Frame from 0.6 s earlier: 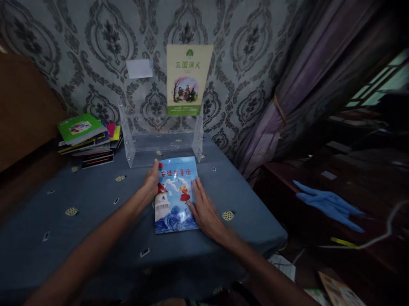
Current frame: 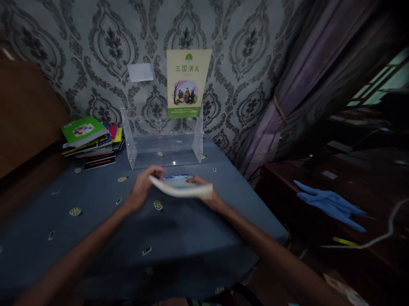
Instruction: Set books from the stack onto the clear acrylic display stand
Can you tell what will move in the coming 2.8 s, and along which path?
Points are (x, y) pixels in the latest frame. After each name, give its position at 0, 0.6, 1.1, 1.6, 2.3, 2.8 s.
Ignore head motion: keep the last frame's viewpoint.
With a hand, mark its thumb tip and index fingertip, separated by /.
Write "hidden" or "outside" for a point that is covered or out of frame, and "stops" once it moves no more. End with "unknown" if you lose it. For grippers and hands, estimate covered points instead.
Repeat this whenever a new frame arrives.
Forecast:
blue fairy tale book: (180, 185) (179, 224) (175, 223) stops
left hand: (154, 170)/(166, 172) (159, 283)/(173, 239) (157, 212)/(157, 198) (157, 210)/(158, 196) (195, 234)/(197, 208) (199, 274)/(214, 255)
right hand: (189, 187)/(187, 184) (191, 206)/(182, 201) (159, 208)/(147, 194) (174, 195)/(169, 184) (180, 187)/(174, 180) (175, 193)/(173, 183)

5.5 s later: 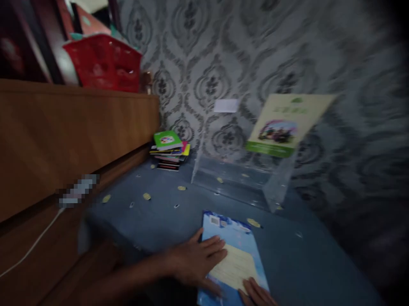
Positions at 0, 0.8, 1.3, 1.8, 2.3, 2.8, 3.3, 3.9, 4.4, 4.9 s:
left hand: (225, 292)/(228, 251) (226, 223)/(223, 209) (221, 218)/(223, 210) (221, 217)/(223, 209) (239, 253)/(242, 229) outside outside (252, 292)/(268, 274) (221, 203)/(224, 200) (223, 215)/(226, 210)

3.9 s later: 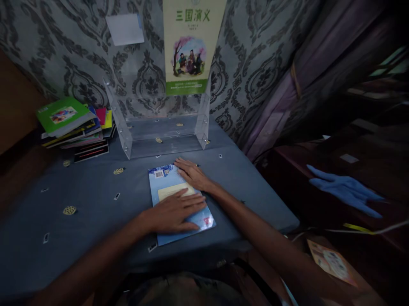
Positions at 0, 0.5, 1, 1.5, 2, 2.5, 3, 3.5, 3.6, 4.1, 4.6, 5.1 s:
left hand: (199, 231)/(208, 205) (159, 170)/(165, 162) (165, 180)/(170, 169) (166, 181)/(170, 170) (167, 183)/(170, 170) (184, 181)/(188, 168) (187, 178)/(190, 166) (188, 180)/(191, 168) (189, 182)/(192, 170) (191, 187)/(196, 177) (191, 189)/(197, 177) (200, 210)/(206, 194)
right hand: (177, 170)/(172, 164) (168, 181)/(165, 169) (137, 228)/(141, 203) (146, 231)/(146, 210) (168, 227)/(165, 209) (168, 229)/(164, 210) (167, 228)/(164, 210) (167, 228)/(165, 211) (167, 229)/(166, 211) (168, 227)/(166, 214) (210, 239)/(197, 223) (218, 243)/(212, 226)

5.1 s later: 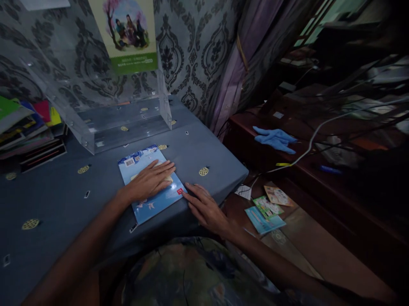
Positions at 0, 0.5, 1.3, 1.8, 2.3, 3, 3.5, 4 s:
left hand: (171, 182)/(177, 168) (182, 209)/(191, 190) (186, 212)/(187, 193) (171, 223)/(175, 201) (145, 241)/(153, 219) (125, 176)/(129, 161) stops
right hand: (191, 204)/(182, 192) (194, 206)/(183, 195) (189, 200)/(177, 188) (188, 202)/(174, 193) (186, 203)/(174, 197) (187, 201)/(176, 197) (128, 181)/(123, 166) (152, 160)/(150, 151)

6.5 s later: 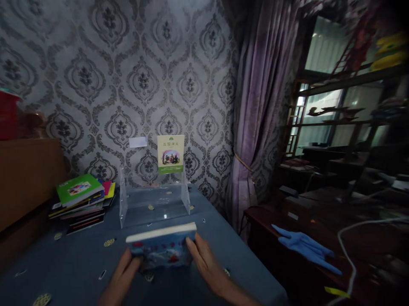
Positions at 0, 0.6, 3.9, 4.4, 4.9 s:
blue fairy tale book: (163, 248) (170, 143) (171, 154) stops
left hand: (140, 257)/(145, 248) (159, 145)/(160, 138) (168, 135)/(167, 135) unknown

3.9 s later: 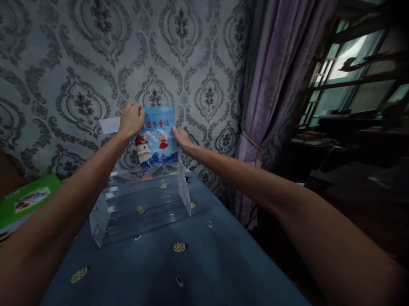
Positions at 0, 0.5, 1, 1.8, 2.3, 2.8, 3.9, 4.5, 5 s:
bright green book: (31, 200) (31, 200) (31, 200) (31, 200) (32, 200) hidden outside outside hidden
right hand: (171, 126)/(170, 136) (171, 126)/(168, 135) (174, 129)/(172, 139) (185, 235)/(183, 237) (184, 239)/(182, 241) (181, 242)/(181, 243) (181, 244)/(179, 246) (181, 247)/(178, 249) (177, 252)/(174, 253)

